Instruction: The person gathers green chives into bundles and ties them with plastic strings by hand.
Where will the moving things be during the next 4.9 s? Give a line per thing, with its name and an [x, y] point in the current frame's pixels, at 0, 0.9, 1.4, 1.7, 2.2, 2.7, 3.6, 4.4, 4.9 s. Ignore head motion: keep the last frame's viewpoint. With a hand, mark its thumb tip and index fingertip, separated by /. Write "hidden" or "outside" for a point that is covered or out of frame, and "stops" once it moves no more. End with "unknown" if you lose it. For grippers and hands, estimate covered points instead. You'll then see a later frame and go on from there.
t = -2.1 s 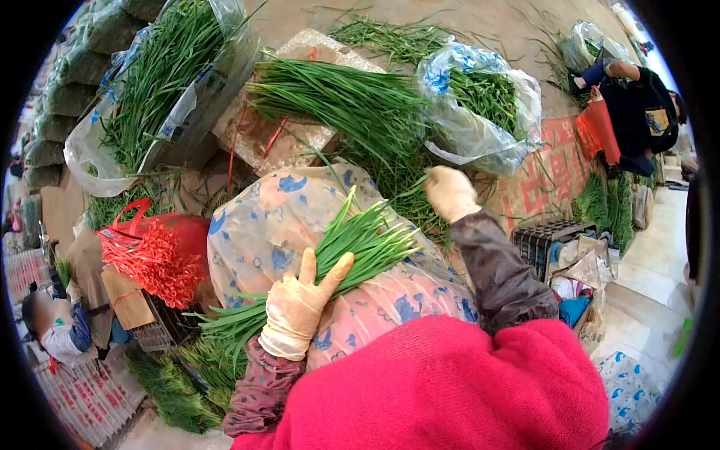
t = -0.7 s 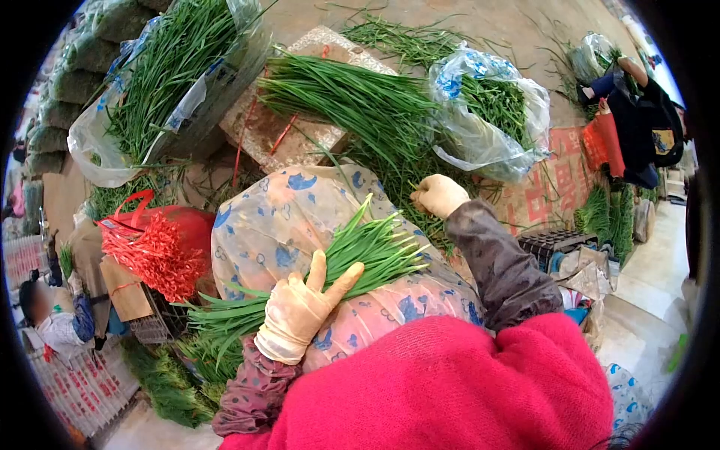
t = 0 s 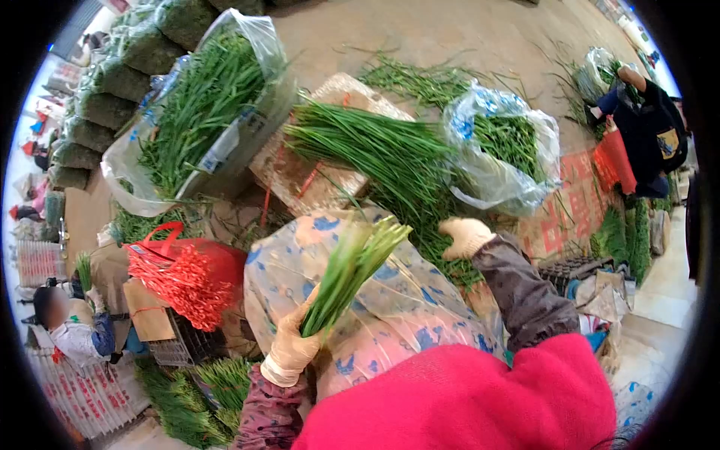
bunch of green chives: [343, 279] [344, 203] [301, 273] [307, 315] [240, 242] [267, 208] [348, 131] hidden hidden
left hand: [332, 323]/[327, 292] [328, 322]/[332, 297] [233, 313]/[214, 174] [259, 268]/[320, 222] [173, 214]/[158, 181] [247, 189]/[232, 172] [301, 182]/[298, 169] [184, 191]/[183, 211] [163, 199]/[166, 198]
right hand: [445, 250]/[439, 228] [412, 61]/[398, 46] [187, 160]/[183, 152] [193, 232]/[161, 192] [387, 274]/[371, 247] [295, 246]/[280, 178] [334, 150]/[329, 111] [170, 161]/[160, 150] [176, 186]/[173, 180]

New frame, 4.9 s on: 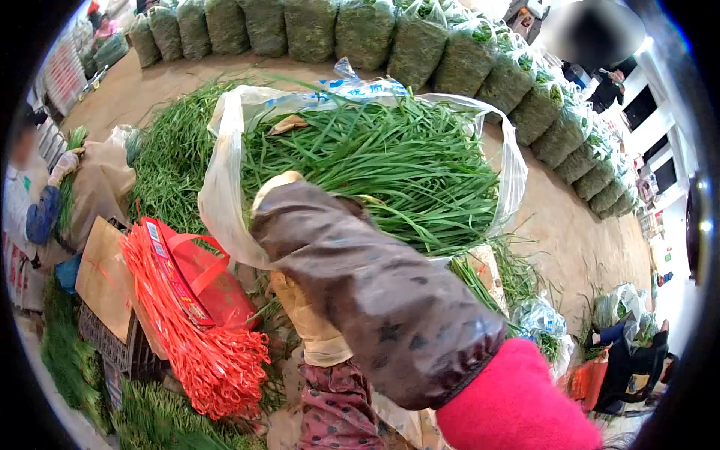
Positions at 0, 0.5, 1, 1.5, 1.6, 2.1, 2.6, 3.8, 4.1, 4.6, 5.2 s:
bunch of green chives: hidden hidden [270, 188] [315, 195] [313, 247] [363, 192] [556, 108] [570, 324] [518, 309] [489, 320] [489, 424]
left hand: [291, 267]/[273, 247] [287, 263]/[271, 243] [299, 262]/[280, 256] [376, 264]/[299, 235] [362, 265]/[309, 231] [407, 275]/[356, 228] [479, 340]/[469, 294] [542, 382]/[552, 343] [470, 326]/[494, 322] [475, 338]/[480, 325] [470, 433]/[490, 417]
right hand: [278, 224]/[275, 207] [282, 232]/[278, 212] [278, 205]/[276, 181] [331, 230]/[300, 174] [336, 271]/[312, 230] [377, 209]/[361, 183] [582, 104]/[596, 81] [549, 397]/[561, 332] [495, 370]/[502, 333] [488, 347]/[487, 325] [505, 433]/[527, 418]

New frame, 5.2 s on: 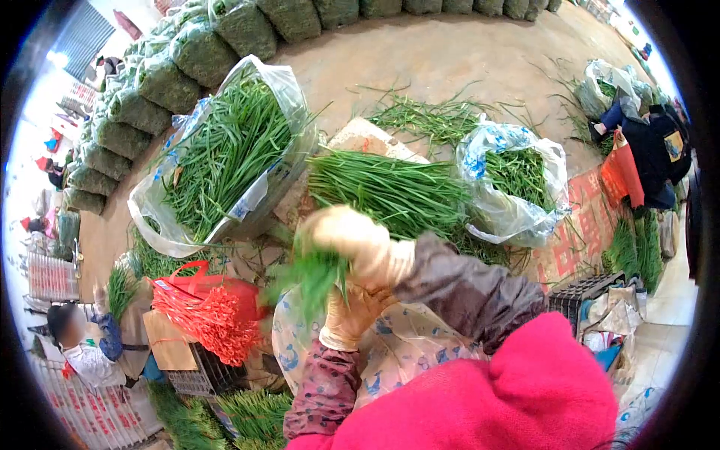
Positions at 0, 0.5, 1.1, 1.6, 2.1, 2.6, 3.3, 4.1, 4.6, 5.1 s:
bunch of green chives: [315, 270] [336, 277] [399, 312] [388, 322] [402, 310] [398, 310] [392, 308] stops
left hand: [327, 285]/[372, 265] [354, 297]/[375, 284] [394, 374]/[394, 353] [383, 364]/[385, 337] [370, 356]/[378, 309] [358, 353]/[365, 309] [362, 354]/[364, 309] [361, 349]/[356, 315] stops
right hand: [332, 274]/[309, 251] [408, 347]/[389, 330] [457, 202]/[435, 201] [448, 290]/[430, 275] [440, 276]/[431, 250] [491, 251]/[487, 249] [427, 289]/[427, 262] [445, 299]/[444, 259] [446, 275]/[442, 263] [489, 261]/[489, 256]

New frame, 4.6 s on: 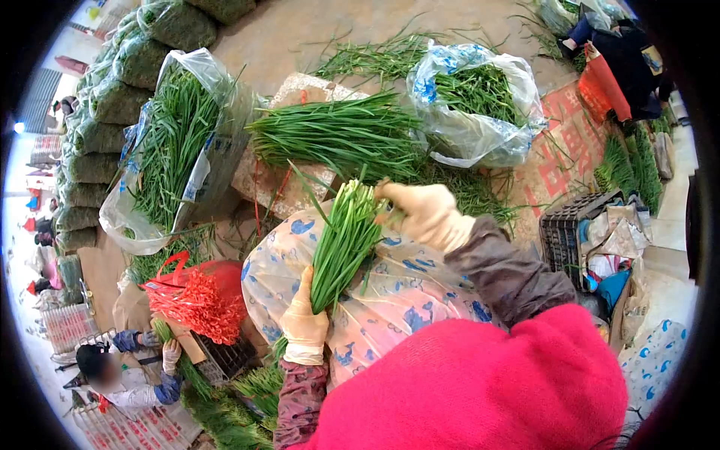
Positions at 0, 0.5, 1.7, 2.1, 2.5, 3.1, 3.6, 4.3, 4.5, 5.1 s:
bunch of green chives: [340, 250] [341, 252] [347, 250] [344, 254] [324, 240] [320, 257] [334, 241] [327, 250] [328, 248] [312, 236]
left hand: [320, 299]/[306, 266] [322, 303]/[308, 267] [308, 296]/[305, 254] [311, 295]/[305, 258] [317, 294]/[306, 266] [316, 289]/[303, 264] [317, 294]/[311, 266] [321, 296]/[313, 274] [322, 298]/[313, 275] [318, 284]/[311, 267]
right hand: [390, 205]/[383, 193] [451, 184]/[452, 179] [430, 179]/[425, 168] [363, 176]/[357, 174] [346, 207]/[332, 167] [319, 219]/[319, 216] [394, 132]/[384, 138] [341, 209]/[330, 188] [338, 154]/[332, 158] [330, 320]/[326, 321]

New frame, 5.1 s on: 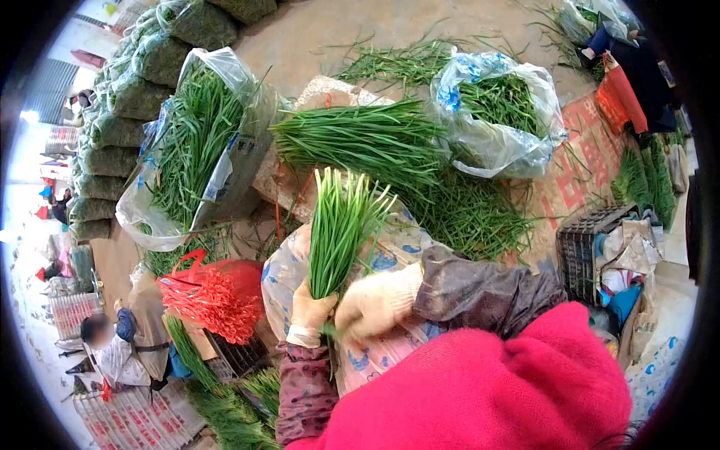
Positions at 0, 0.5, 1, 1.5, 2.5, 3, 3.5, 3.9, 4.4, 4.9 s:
bunch of green chives: [335, 242] [334, 248] [323, 262] [314, 258] [309, 260] [314, 259] [327, 261] [330, 260] [344, 261] [351, 264]
left hand: [338, 290]/[333, 273] [338, 307]/[334, 290] [329, 324]/[334, 301] [325, 318]/[329, 302] [320, 319]/[328, 300] [321, 322]/[329, 297] [332, 324]/[337, 302] [334, 322]/[341, 301] [347, 318]/[347, 305] [348, 322]/[349, 308]
right hand: [352, 328]/[348, 328] [400, 194]/[387, 175] [406, 171]/[395, 166] [360, 228]/[356, 174] [377, 277]/[355, 251] [469, 218]/[463, 197] [359, 216]/[356, 196] [426, 164]/[422, 149] [373, 211]/[371, 186] [371, 182]/[373, 188]

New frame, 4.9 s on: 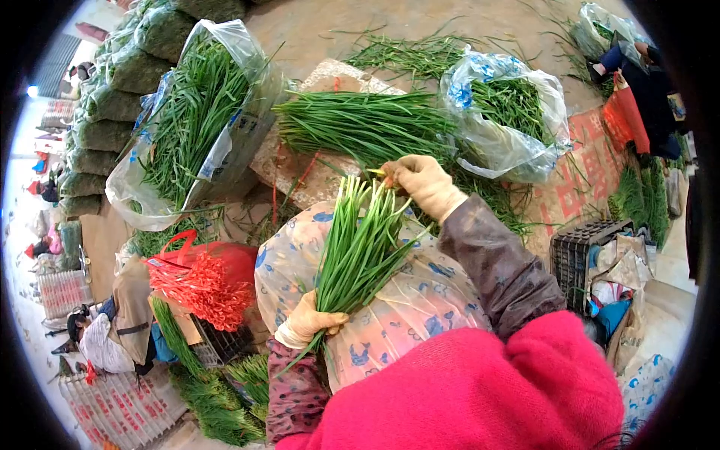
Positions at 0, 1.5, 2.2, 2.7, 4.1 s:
bunch of green chives: [353, 256] [308, 246] [323, 252] [308, 248] [385, 229]
left hand: [347, 317]/[348, 302] [319, 302]/[326, 275] [329, 317]/[338, 290] [319, 319]/[331, 290] [370, 308]/[373, 273]
right hand: [382, 172]/[383, 178] [391, 223]/[394, 213] [380, 207]/[372, 199] [478, 213]/[476, 198] [431, 127]/[423, 102]

